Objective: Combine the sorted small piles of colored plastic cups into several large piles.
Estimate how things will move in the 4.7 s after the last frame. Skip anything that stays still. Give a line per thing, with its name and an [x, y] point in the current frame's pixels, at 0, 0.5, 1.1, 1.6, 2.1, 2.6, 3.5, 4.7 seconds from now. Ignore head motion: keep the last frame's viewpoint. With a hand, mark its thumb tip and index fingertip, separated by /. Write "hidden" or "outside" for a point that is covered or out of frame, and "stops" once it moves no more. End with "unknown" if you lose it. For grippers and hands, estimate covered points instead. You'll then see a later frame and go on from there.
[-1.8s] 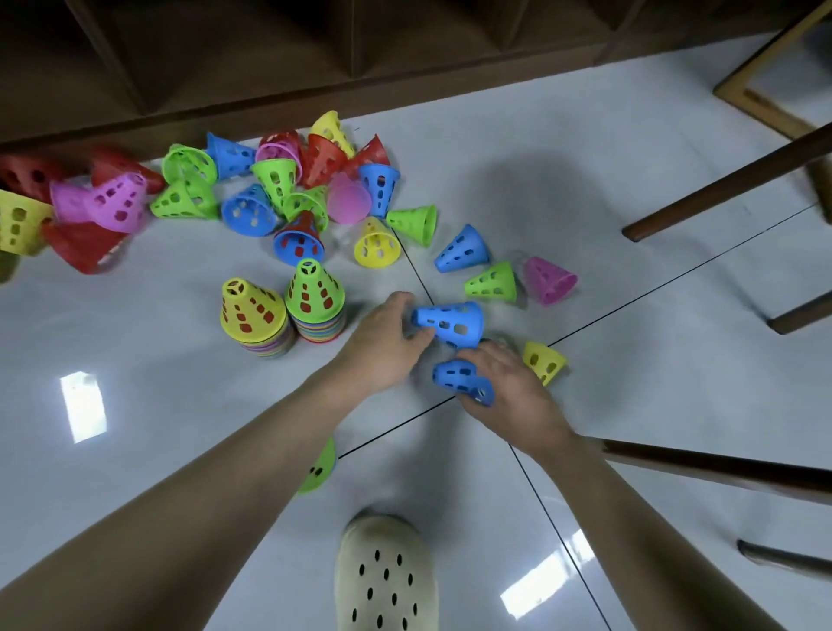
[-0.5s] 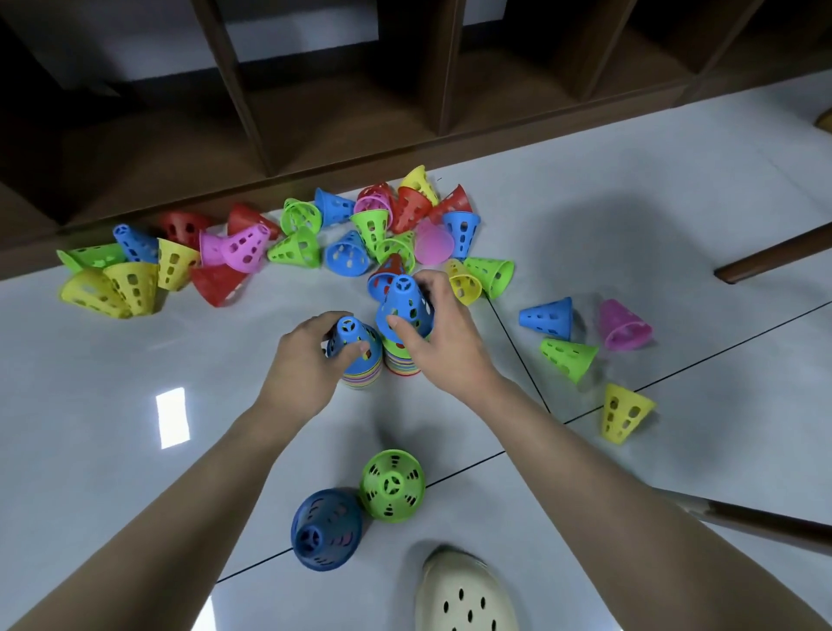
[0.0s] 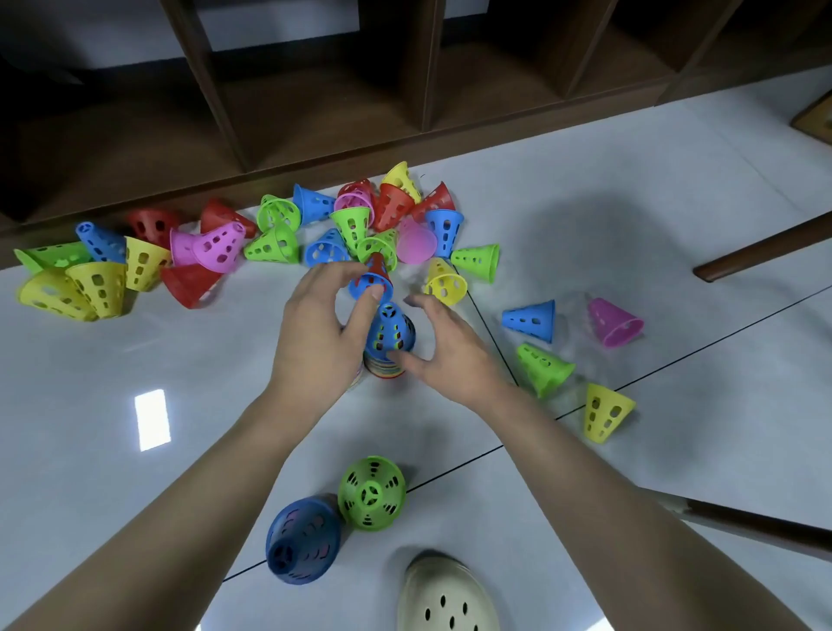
green plastic cup: [545, 370] [529, 361] [629, 329] [656, 334] [622, 308] [441, 267] [383, 325] [387, 331]
blue plastic cup: [530, 320] [530, 320] [530, 320] [545, 289] [562, 287] [313, 299] [210, 305] [210, 305]
yellow plastic cup: [606, 411] [606, 411] [606, 411] [606, 411] [606, 411] [606, 411] [606, 411] [565, 373]
red plastic cup: [374, 273] [374, 273] [374, 273] [374, 273] [374, 273] [374, 273] [374, 273] [382, 254]
left hand: [372, 285]/[365, 269] [409, 289]/[407, 286] [524, 322]/[531, 288] [525, 315]/[554, 268] [561, 306]/[567, 251] [324, 313]/[314, 267] [329, 356]/[330, 326] [401, 259]/[383, 245]
right hand: [393, 351]/[406, 305] [520, 375]/[544, 363] [602, 331]/[618, 323] [634, 341]/[646, 329] [603, 311]/[620, 296] [438, 277]/[447, 269] [379, 342]/[398, 310] [559, 385]/[569, 387]

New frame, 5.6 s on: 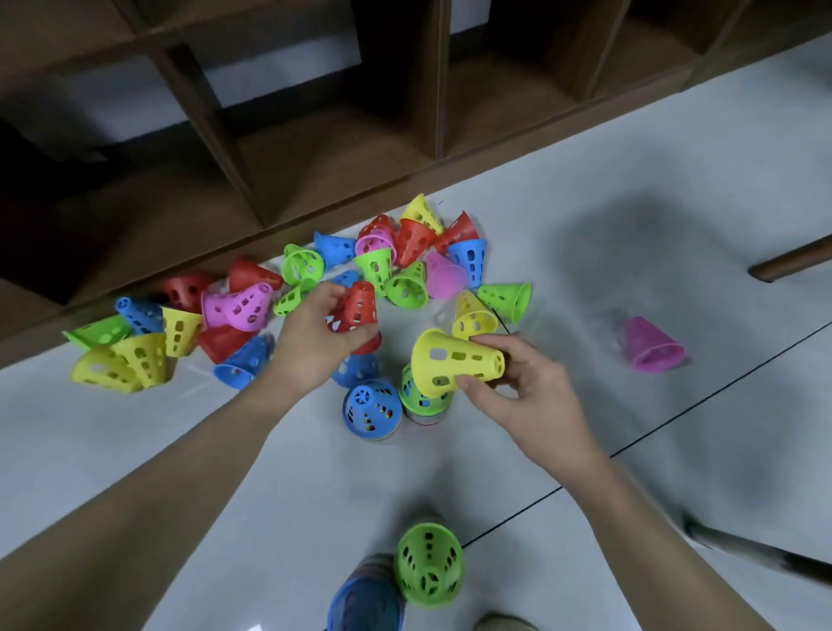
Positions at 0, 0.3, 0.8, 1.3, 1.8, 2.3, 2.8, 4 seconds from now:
yellow plastic cup: [455, 362] [421, 376] [424, 386] stops
red plastic cup: [358, 316] [327, 367] [367, 408] stops
blue plastic cup: [354, 368] [354, 368] [354, 368] [354, 368] outside outside [370, 622] [371, 618]
left hand: [382, 332]/[356, 303] [344, 380]/[312, 351] [385, 424]/[362, 389] [311, 494]/[293, 453] [295, 610]/[253, 614] outside outside [270, 384]/[233, 363]
right hand: [457, 382]/[469, 344] [425, 389]/[430, 349] [420, 396]/[423, 357] [405, 397]/[416, 353] [333, 500]/[333, 492] [396, 510]/[388, 514] [499, 447]/[487, 458] [460, 325]/[484, 319]

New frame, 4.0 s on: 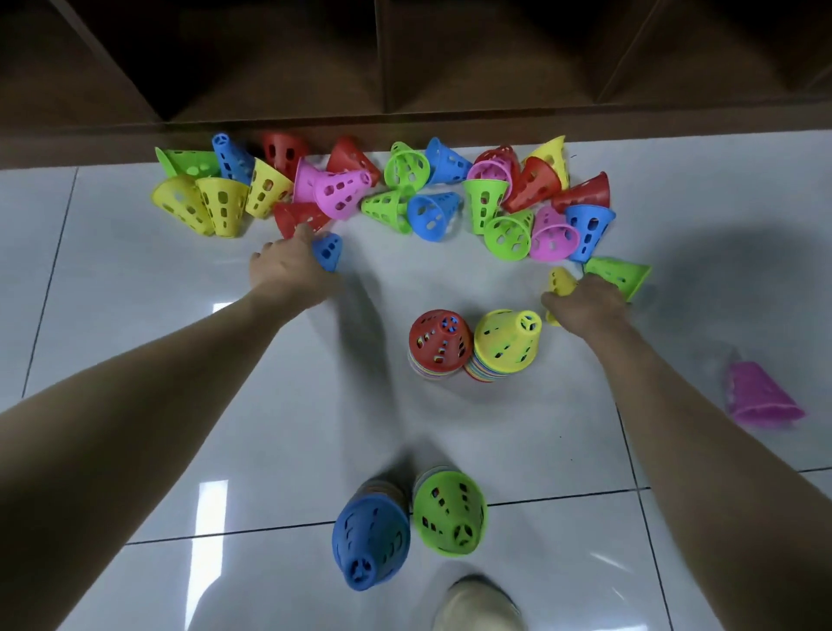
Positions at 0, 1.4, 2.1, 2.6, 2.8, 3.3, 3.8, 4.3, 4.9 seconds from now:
blue plastic cup: [326, 251] [445, 333] [439, 338] [440, 339] [440, 339] [440, 339] [440, 339] [440, 339] hidden
yellow plastic cup: [560, 289] [524, 352] [524, 352] [524, 352] hidden hidden hidden hidden hidden
green plastic cup: [619, 276] [619, 276] [613, 276] [530, 317] [512, 333] [508, 326] stops
blue plastic cup: [433, 215] [433, 215] [433, 215] [433, 215] [433, 215] [447, 235] [388, 282] [405, 270] [439, 342]
pink plastic cup: [553, 234] [553, 234] [553, 234] [553, 234] [553, 234] [549, 232] [548, 260] [571, 257] [534, 319]
left hand: [340, 277]/[310, 243] [461, 354]/[444, 311] [452, 359]/[441, 326] [407, 257]/[402, 242] [438, 237]/[419, 195] [454, 254]/[443, 205] [402, 287]/[374, 274] [420, 256]/[404, 227] [458, 349]/[448, 309]
right hand: [551, 294]/[576, 298] [541, 327]/[554, 292] [596, 287]/[607, 286] [507, 318]/[538, 290] [487, 350]/[513, 312] [536, 225]/[536, 212] [537, 251]/[569, 245] [551, 243]/[572, 214] [517, 318]/[559, 268]

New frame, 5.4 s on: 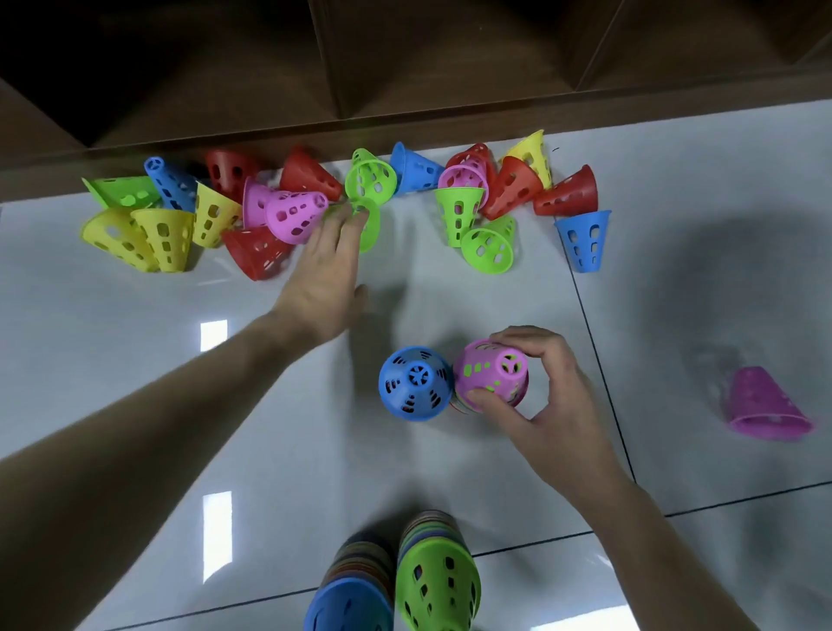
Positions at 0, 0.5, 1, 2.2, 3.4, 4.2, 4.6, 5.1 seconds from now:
green plastic cup: [365, 225] [363, 262] [313, 323] [411, 379] [411, 379] [411, 379] hidden hidden
green plastic cup: [489, 245] [482, 249] [500, 284] [491, 379] stops
green plastic cup: [370, 177] [370, 177] [370, 177] [370, 177] [376, 203] [342, 318] [422, 373] [416, 380]
green plastic cup: [458, 212] [458, 212] [458, 212] [458, 212] [458, 225] [502, 282] [536, 309] [486, 326]
left hand: [354, 292]/[357, 218] [371, 282]/[356, 252] [325, 325]/[289, 329] [353, 336]/[370, 338] [388, 208]/[376, 195] [361, 329]/[351, 298] [438, 400]/[416, 344] [432, 409]/[413, 350]
right hand: [470, 398]/[493, 347] [491, 204]/[518, 205] [491, 266]/[516, 273] [483, 401]/[508, 359] [445, 251]/[462, 197] [509, 310]/[494, 254] [562, 316]/[540, 270] [506, 351]/[507, 310]

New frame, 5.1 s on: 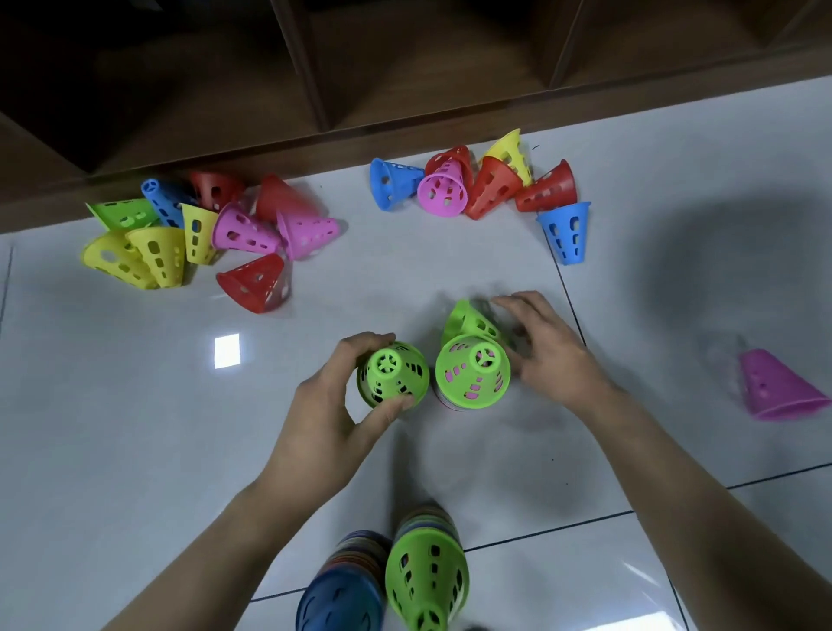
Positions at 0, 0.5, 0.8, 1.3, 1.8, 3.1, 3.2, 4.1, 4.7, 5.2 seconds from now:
green plastic cup: [469, 321] [488, 306] [533, 283] [464, 372] [468, 371] [466, 401] [466, 401] hidden hidden hidden
red plastic cup: [254, 282] [254, 282] [254, 282] [258, 268] [345, 283] [401, 383] [401, 383] [407, 379] stops
pink plastic cup: [780, 385] [780, 385] [780, 385] [780, 385] [780, 385] [536, 349] [494, 358] [472, 373] stops
blue plastic cup: [566, 232] [566, 232] [566, 232] [566, 232] [566, 232] [566, 232] [566, 232] [567, 228] [568, 225] [546, 273]
pink plastic cup: [442, 190] [442, 190] [442, 190] [442, 190] [442, 190] [442, 190] [442, 190] [442, 190] [439, 215] [379, 241]
left hand: [411, 401]/[390, 345] [411, 399]/[390, 346] [401, 402]/[389, 341] [276, 296]/[236, 263] [378, 314]/[352, 274] [425, 405]/[393, 368] [427, 405]/[395, 368] [395, 212]/[384, 191] [438, 234]/[430, 197] [401, 262]/[382, 250]
right hand: [489, 344]/[491, 305] [501, 327]/[506, 310] [581, 282]/[576, 270] [474, 380]/[478, 345] [471, 380]/[477, 344] [533, 361]/[554, 307] [483, 373]/[503, 315] [560, 252]/[587, 241] [569, 251]/[586, 243] [567, 286]/[572, 279]

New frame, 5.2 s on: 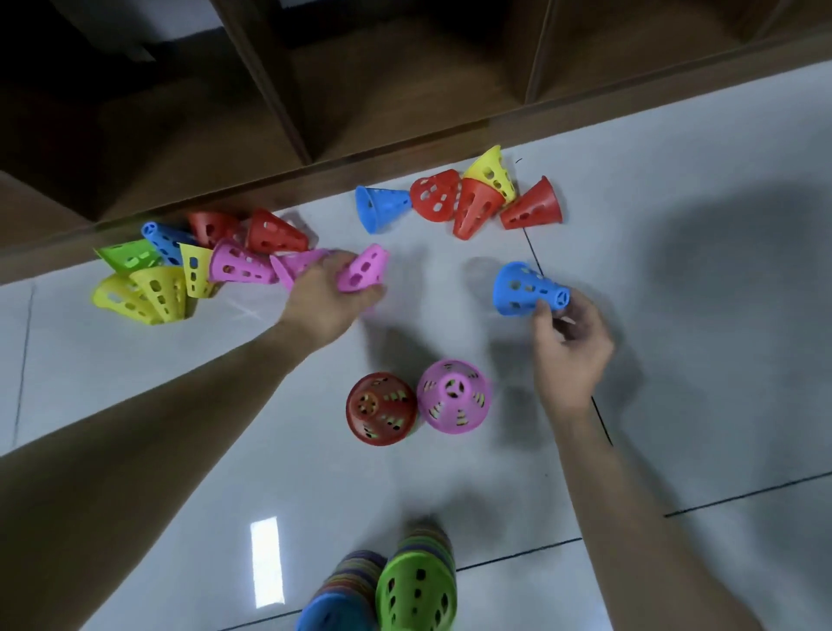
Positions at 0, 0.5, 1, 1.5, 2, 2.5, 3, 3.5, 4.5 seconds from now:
blue plastic cup: [528, 290] [526, 362] [453, 399] [452, 397] [452, 397] [452, 397] [452, 397] hidden hidden
pink plastic cup: [363, 268] [345, 398] [378, 408] [379, 409] [379, 409] [379, 409] [379, 409] [379, 409] hidden
red plastic cup: [533, 206] [533, 206] [533, 206] [533, 206] [540, 296] [551, 355] [537, 327] [447, 389] [453, 398]
red plastic cup: [476, 207] [476, 207] [476, 207] [476, 207] [477, 215] [451, 242] [401, 261] [311, 328] [379, 413]
left hand: [384, 289]/[366, 278] [364, 413]/[335, 363] [394, 425]/[373, 376] [389, 302]/[386, 265] [439, 259]/[490, 183] [417, 256]/[456, 210] [363, 266]/[402, 240] [321, 350]/[293, 313] [362, 297]/[359, 272]
right hand: [547, 304]/[554, 295] [553, 351]/[566, 326] [452, 408]/[460, 369] [501, 290]/[513, 259] [528, 312]/[553, 290] [533, 367]/[552, 376] [531, 334]/[535, 311] [441, 412]/[461, 357] [491, 216]/[502, 197]

